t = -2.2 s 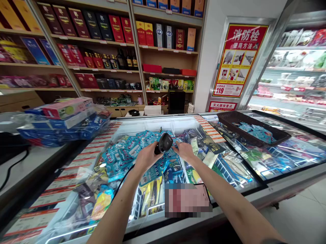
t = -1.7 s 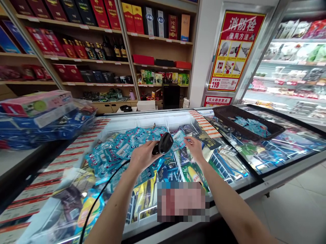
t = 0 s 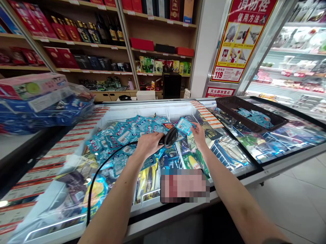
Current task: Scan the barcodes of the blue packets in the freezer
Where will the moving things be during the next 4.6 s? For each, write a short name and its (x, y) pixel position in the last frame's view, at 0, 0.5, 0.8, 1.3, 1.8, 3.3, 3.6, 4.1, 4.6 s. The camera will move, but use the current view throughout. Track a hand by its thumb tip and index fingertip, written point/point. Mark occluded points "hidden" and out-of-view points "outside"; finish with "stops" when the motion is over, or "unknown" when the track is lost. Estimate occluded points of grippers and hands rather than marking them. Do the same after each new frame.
small blue packet: (185, 125) (184, 127) (184, 128) (184, 128) (186, 126) (200, 131) stops
right hand: (192, 128)/(191, 124) (190, 128)/(189, 124) (190, 128)/(189, 124) (190, 128)/(189, 124) (193, 127)/(192, 124) (185, 132)/(184, 126) (180, 136)/(178, 129) (172, 134)/(171, 129) (172, 132)/(169, 128)

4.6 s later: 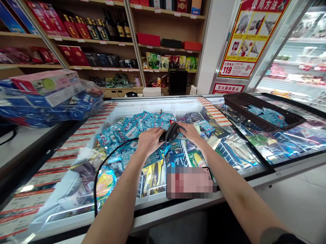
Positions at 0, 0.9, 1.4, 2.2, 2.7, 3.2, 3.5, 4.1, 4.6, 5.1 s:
small blue packet: (182, 132) (197, 119) (193, 131) (190, 123) (189, 124) (188, 124) (190, 122) (202, 124) stops
right hand: (178, 128)/(175, 124) (204, 116)/(204, 113) (196, 126)/(196, 123) (197, 124)/(198, 120) (196, 124)/(196, 121) (196, 125)/(195, 121) (198, 123)/(198, 120) (209, 125)/(210, 122) (202, 130)/(205, 125) (206, 129)/(209, 125)

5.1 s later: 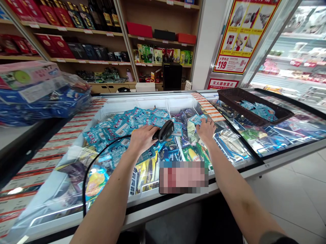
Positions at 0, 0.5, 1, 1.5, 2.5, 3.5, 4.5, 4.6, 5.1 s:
small blue packet: hidden (179, 127) (180, 126) (183, 119) (182, 118) (191, 118) (196, 118) stops
right hand: (199, 125)/(202, 120) (178, 132)/(184, 123) (178, 132)/(181, 120) (188, 120)/(190, 119) (187, 123)/(190, 121) (196, 120)/(198, 116) (197, 122)/(201, 117) (197, 121)/(203, 116) (194, 120)/(194, 115)

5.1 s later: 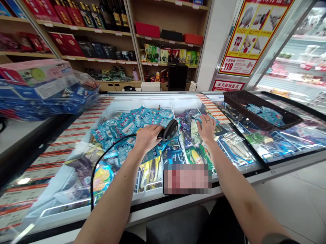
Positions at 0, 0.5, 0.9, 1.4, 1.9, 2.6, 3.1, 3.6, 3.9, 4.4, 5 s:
small blue packet: hidden (177, 131) (181, 126) (190, 123) (189, 121) (186, 121) (186, 121) (194, 119) (198, 121) (200, 120) (200, 120)
right hand: (199, 122)/(199, 116) (173, 139)/(177, 130) (182, 129)/(184, 126) (196, 121)/(199, 114) (192, 123)/(198, 114) (192, 122)/(192, 115) (192, 122)/(193, 115) (199, 121)/(198, 117) (198, 123)/(201, 119) (191, 125)/(192, 122) (174, 136)/(178, 122)

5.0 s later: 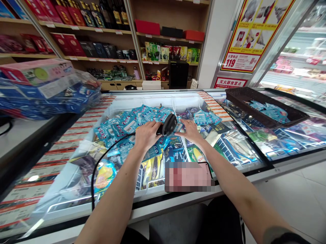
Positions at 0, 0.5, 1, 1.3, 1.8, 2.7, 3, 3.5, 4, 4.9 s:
small blue packet: (179, 125) (184, 120) (192, 121) (193, 120) (193, 118) (193, 116) (193, 116) (203, 116) (201, 118) (204, 117)
right hand: (176, 133)/(180, 120) (188, 123)/(192, 112) (201, 117)/(200, 113) (203, 118)/(199, 116) (199, 121)/(203, 109) (202, 118)/(202, 110) (201, 118)/(202, 110) (211, 118)/(212, 114) (195, 123)/(196, 121) (184, 129)/(182, 129)

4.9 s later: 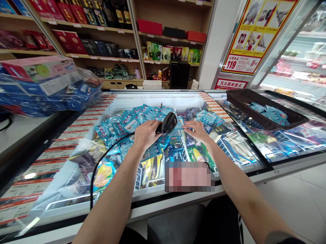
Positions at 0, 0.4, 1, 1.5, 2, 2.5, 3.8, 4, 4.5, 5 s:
black corded barcode scanner: (168, 123) (168, 124) (169, 124) (169, 124) (172, 126) (173, 128) (173, 128) (173, 128) (170, 126) (170, 126)
small blue packet: (179, 123) (179, 123) (181, 121) (191, 123) (192, 120) (192, 120) (191, 120) (197, 118) (203, 119) (205, 118)
right hand: (185, 129)/(183, 129) (182, 129)/(186, 123) (186, 124)/(187, 125) (198, 121)/(197, 119) (196, 120)/(200, 113) (196, 120)/(199, 112) (195, 120)/(199, 112) (202, 119)/(206, 112) (207, 119)/(209, 116) (201, 123)/(202, 117)

